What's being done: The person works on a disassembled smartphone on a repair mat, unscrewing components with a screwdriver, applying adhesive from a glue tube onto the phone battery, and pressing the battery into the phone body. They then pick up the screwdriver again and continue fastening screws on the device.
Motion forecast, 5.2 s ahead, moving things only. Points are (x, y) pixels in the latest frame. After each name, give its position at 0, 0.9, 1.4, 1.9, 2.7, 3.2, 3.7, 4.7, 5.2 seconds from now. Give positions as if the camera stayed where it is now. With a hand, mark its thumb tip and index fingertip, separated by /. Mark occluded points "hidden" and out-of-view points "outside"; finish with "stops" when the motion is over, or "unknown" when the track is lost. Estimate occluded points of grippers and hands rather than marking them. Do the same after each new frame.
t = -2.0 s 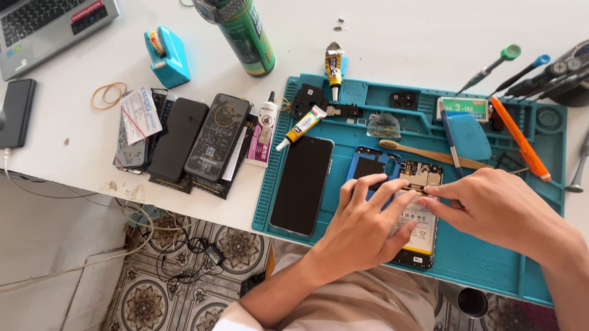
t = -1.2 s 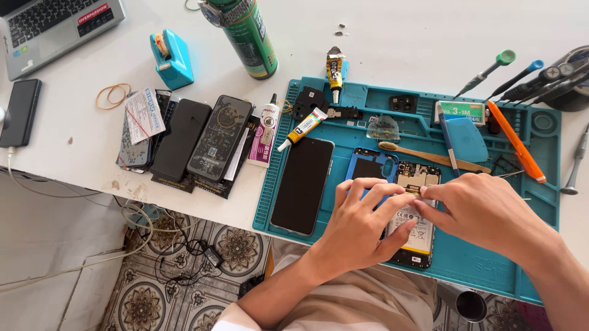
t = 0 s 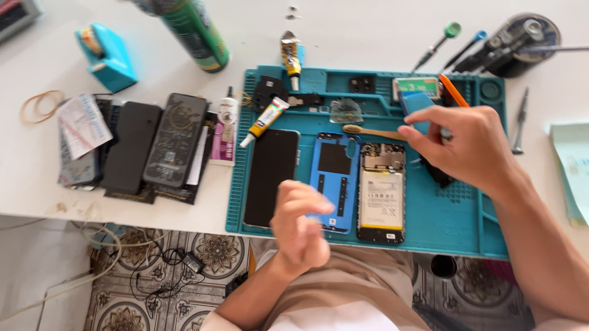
dark gray precision screwdriver: hidden (416, 152) (388, 163) (379, 167) (373, 180) (372, 187) (374, 176) (437, 155) (427, 162)
left hand: (319, 218)/(325, 204) (305, 231)/(314, 220) (309, 227)/(318, 218) (311, 226)/(322, 217) (314, 223)/(326, 220) (314, 223)/(326, 220) (324, 206)/(330, 212) (404, 236)/(394, 207) (446, 239)/(431, 196)
right hand: (403, 132)/(408, 122) (412, 146)/(399, 125) (384, 163)/(381, 156) (377, 163)/(370, 164) (373, 173)/(365, 175) (372, 182)/(366, 185) (374, 171)/(365, 171) (406, 151)/(416, 157) (398, 163)/(413, 163)

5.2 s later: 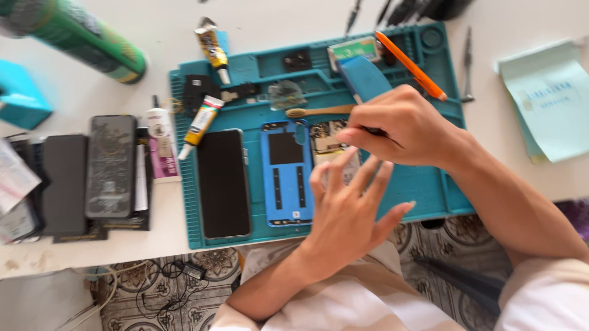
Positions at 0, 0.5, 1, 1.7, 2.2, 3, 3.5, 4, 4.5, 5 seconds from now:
dark gray precision screwdriver: (373, 131) (373, 127) (387, 120) (399, 95) (416, 75) (381, 95) (375, 139) (389, 153) (405, 168) (422, 184)
left hand: (407, 206)/(386, 164) (403, 200)/(383, 162) (401, 202)/(380, 165) (393, 198)/(382, 184) (388, 200)/(388, 194) (327, 240)/(324, 239) (324, 242)/(323, 239) (331, 244)/(326, 243) (335, 236)/(325, 239) (378, 229)/(351, 196)
right hand: (344, 139)/(360, 134) (347, 136)/(359, 131) (355, 124)/(370, 123) (364, 89)/(385, 97) (373, 75)/(400, 87) (355, 107)/(364, 99) (359, 155)/(345, 145) (350, 165)/(347, 156) (400, 137)/(390, 146) (404, 181)/(441, 169)

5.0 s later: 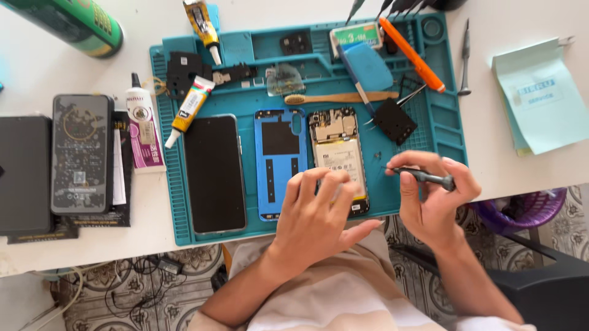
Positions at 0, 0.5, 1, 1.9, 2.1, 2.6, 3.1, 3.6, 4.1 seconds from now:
dark gray precision screwdriver: (421, 176) (437, 166) (429, 169) (426, 165) (432, 164) (412, 174) (415, 162) (406, 169) (407, 170)
opened phone body with battery: (339, 160) (333, 150) (332, 143) stops
blue phone back cover: (281, 163) (281, 163) (276, 151) (282, 150) stops
left hand: (376, 220)/(351, 188) (371, 200)/(338, 163) (361, 195)/(336, 147) (373, 210)/(344, 182) (335, 211)/(315, 206) (330, 201)/(314, 184) (341, 206)/(322, 182) (348, 204)/(325, 164) (359, 207)/(327, 158)
right hand: (402, 172)/(441, 161) (420, 164)/(463, 153) (409, 169)/(454, 159) (406, 162)/(449, 154) (409, 160)/(456, 156) (400, 177)/(446, 166) (405, 167)/(445, 148) (396, 171)/(434, 152) (396, 172)/(435, 156)

